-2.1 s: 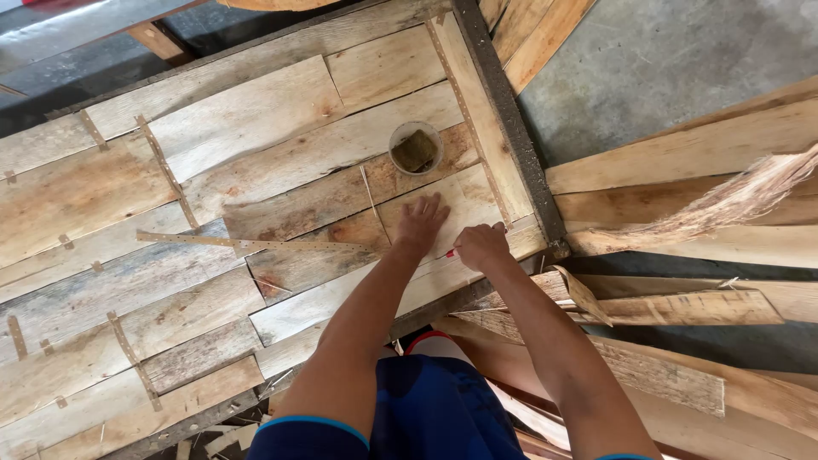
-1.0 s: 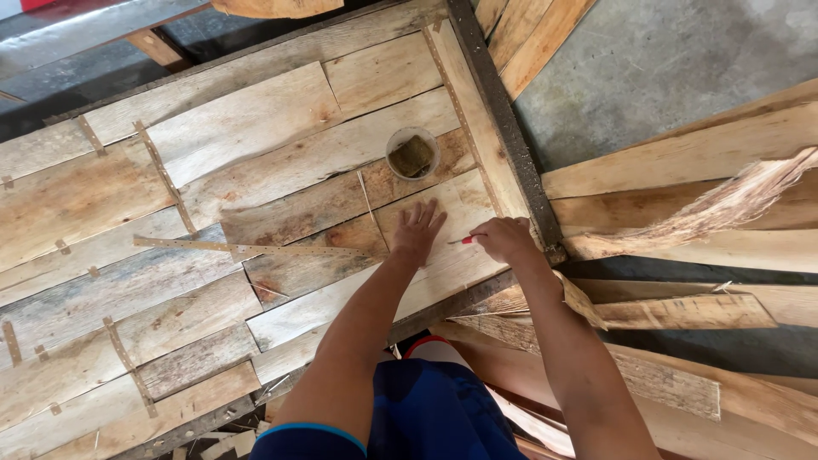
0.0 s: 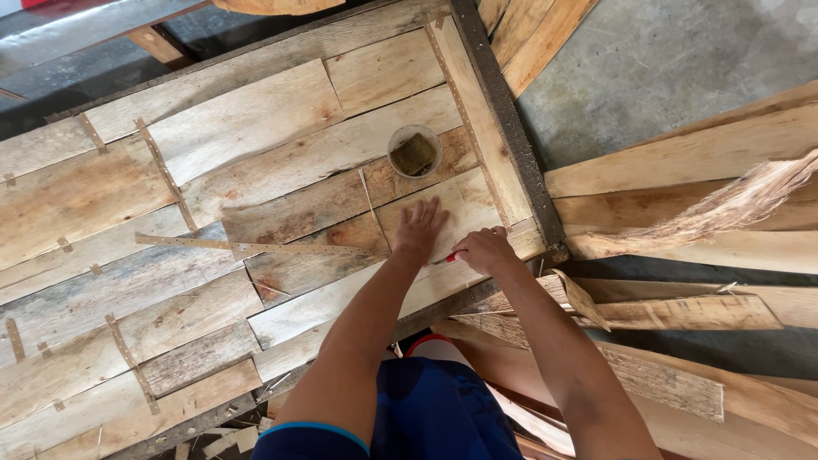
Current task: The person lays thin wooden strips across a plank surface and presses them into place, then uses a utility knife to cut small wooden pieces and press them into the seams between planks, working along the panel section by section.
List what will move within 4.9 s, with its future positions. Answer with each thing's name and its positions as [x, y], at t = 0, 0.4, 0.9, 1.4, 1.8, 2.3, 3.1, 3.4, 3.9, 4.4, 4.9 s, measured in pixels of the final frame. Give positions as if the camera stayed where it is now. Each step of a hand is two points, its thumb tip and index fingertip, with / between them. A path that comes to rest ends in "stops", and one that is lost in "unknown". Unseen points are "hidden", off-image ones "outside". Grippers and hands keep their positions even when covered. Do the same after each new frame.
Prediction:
red utility knife: [452, 257] [453, 256] [452, 255] [456, 254] [457, 254] [458, 253] [461, 251] [478, 244] [480, 242] [486, 239] [494, 236]
left hand: [423, 264]/[447, 210] [423, 266]/[447, 210] [424, 261]/[448, 210] [422, 262]/[449, 210] [423, 266]/[447, 210] [423, 250]/[446, 210] [424, 247]/[446, 211] [421, 251]/[447, 210] [421, 258]/[446, 212] [420, 264]/[445, 210] [421, 265]/[445, 211]
right hand: [457, 256]/[455, 255] [457, 256]/[456, 256] [456, 254]/[456, 255] [461, 252]/[460, 253] [461, 251]/[460, 253] [463, 250]/[463, 253] [467, 248]/[468, 249] [486, 242]/[486, 245] [487, 238]/[485, 240] [494, 237]/[493, 241] [500, 235]/[500, 235]

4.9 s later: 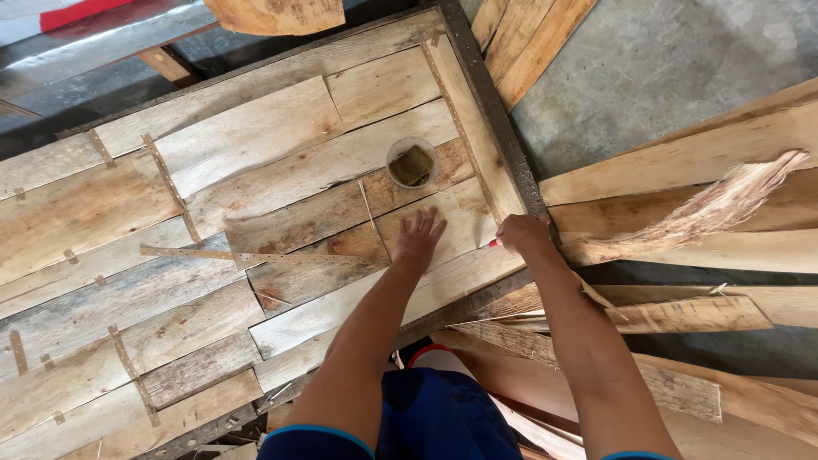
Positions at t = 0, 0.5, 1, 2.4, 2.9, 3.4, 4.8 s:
red utility knife: [493, 243] [509, 236] [485, 230] [511, 255] [495, 246] [498, 243] [448, 232]
right hand: [500, 241]/[499, 241] [525, 227]/[525, 232] [479, 244]/[494, 241] [506, 259]/[506, 262] [485, 257]/[491, 259] [480, 256]/[495, 257] [448, 249]/[454, 224]

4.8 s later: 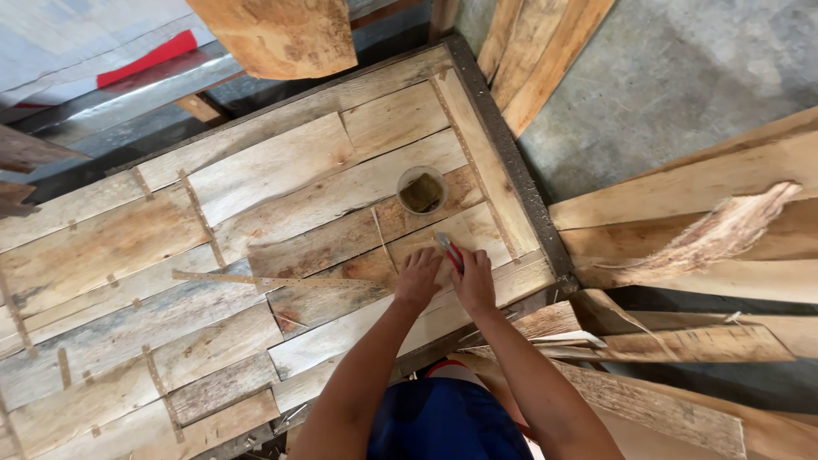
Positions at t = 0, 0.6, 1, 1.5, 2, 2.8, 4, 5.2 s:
long brown tape strip: [281, 281] [281, 281] [272, 281] [275, 280] [296, 280] [318, 263] [317, 276] [317, 276]
short brown tape piece: hidden hidden hidden hidden hidden hidden [416, 192] [404, 216]
left hand: [440, 289]/[441, 256] [362, 295]/[360, 278] [360, 291]/[358, 285] [354, 289]/[356, 282] [393, 278]/[392, 273] [407, 270]/[409, 265] [403, 216]/[403, 229] [412, 229]/[408, 243]
right hand: [452, 272]/[458, 249] [442, 279]/[445, 256] [435, 289]/[433, 275] [419, 293]/[415, 282] [406, 277]/[404, 269] [415, 267]/[420, 270] [427, 189]/[441, 172] [415, 191]/[445, 184]

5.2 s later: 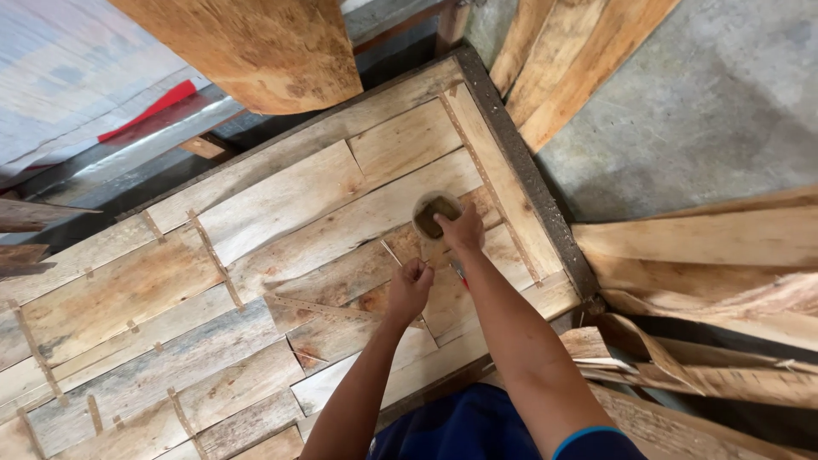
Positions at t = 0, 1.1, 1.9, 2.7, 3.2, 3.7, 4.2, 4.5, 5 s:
short brown tape piece: [422, 249] [477, 296] [540, 285] [540, 279] [539, 280] [539, 279] [538, 279] [538, 280] [546, 282]
left hand: [431, 266]/[427, 280] [461, 295]/[459, 306] [530, 266]/[522, 265] [529, 253]/[524, 250] [529, 253]/[523, 251] [530, 254]/[523, 252] [528, 255]/[521, 251] [530, 256]/[523, 254] [543, 287]/[545, 284]
right hand: [432, 220]/[463, 210] [506, 295]/[498, 298] [551, 298]/[549, 302] [550, 296]/[552, 299] [549, 296]/[552, 299] [549, 293]/[554, 301] [547, 292]/[555, 304] stops

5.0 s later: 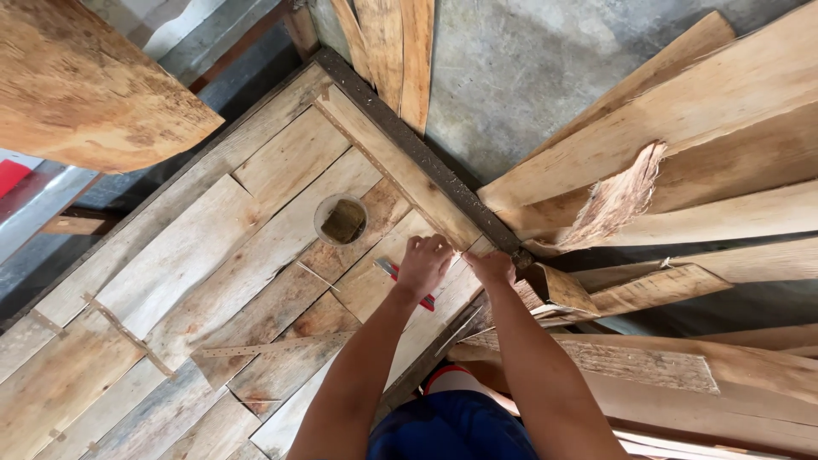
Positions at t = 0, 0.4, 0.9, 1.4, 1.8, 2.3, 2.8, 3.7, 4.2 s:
small brown tape piece: hidden [460, 261] [456, 266] [420, 258] [407, 242] [352, 248] [331, 221] [328, 223] [323, 237]
left hand: [448, 256]/[449, 252] [443, 286]/[457, 277] [448, 281]/[449, 277] [423, 258]/[421, 260] [394, 255]/[399, 253] [342, 245]/[346, 246] [320, 233]/[322, 236] [321, 229]/[319, 236] [313, 251]/[311, 255]
right hand: [463, 255]/[481, 266] [466, 256]/[486, 267] [465, 257]/[485, 268] [466, 260]/[479, 265] [460, 254]/[474, 258] [350, 239]/[352, 246] [333, 225]/[347, 217] [327, 218]/[345, 217] [330, 216]/[349, 220]

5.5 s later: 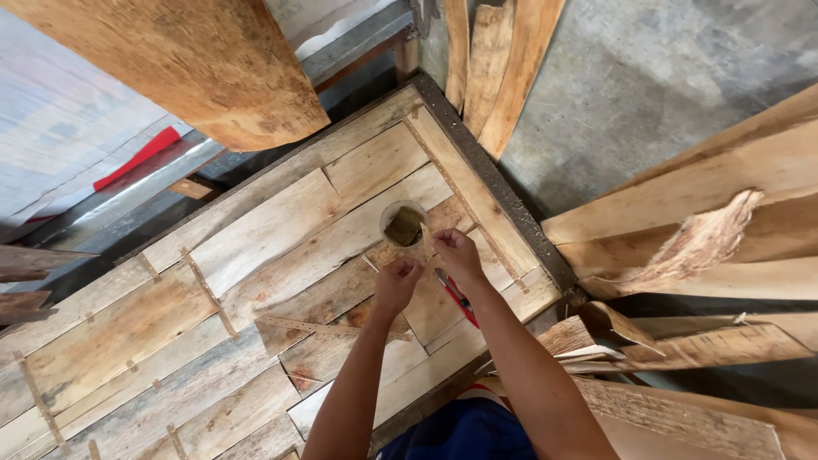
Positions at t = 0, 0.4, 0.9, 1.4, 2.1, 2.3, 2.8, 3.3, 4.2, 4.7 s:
small brown tape piece: [426, 238] [412, 231] [397, 233] [392, 234] [400, 255] [417, 259] [458, 292] [500, 312] [526, 288] [526, 288]
left hand: [422, 263]/[419, 266] [411, 256]/[411, 261] [395, 245]/[390, 261] [394, 245]/[391, 261] [405, 267]/[398, 279] [404, 273]/[400, 281] [446, 301]/[439, 305] [484, 313]/[474, 314] [521, 276]/[505, 270] [522, 276]/[506, 269]
right hand: [431, 240]/[432, 239] [419, 231]/[422, 229] [396, 238]/[423, 210] [388, 244]/[424, 213] [396, 232]/[426, 211] [438, 221]/[437, 224] [469, 280]/[468, 281] [514, 307]/[513, 308] [538, 287]/[538, 292] [541, 286]/[541, 294]

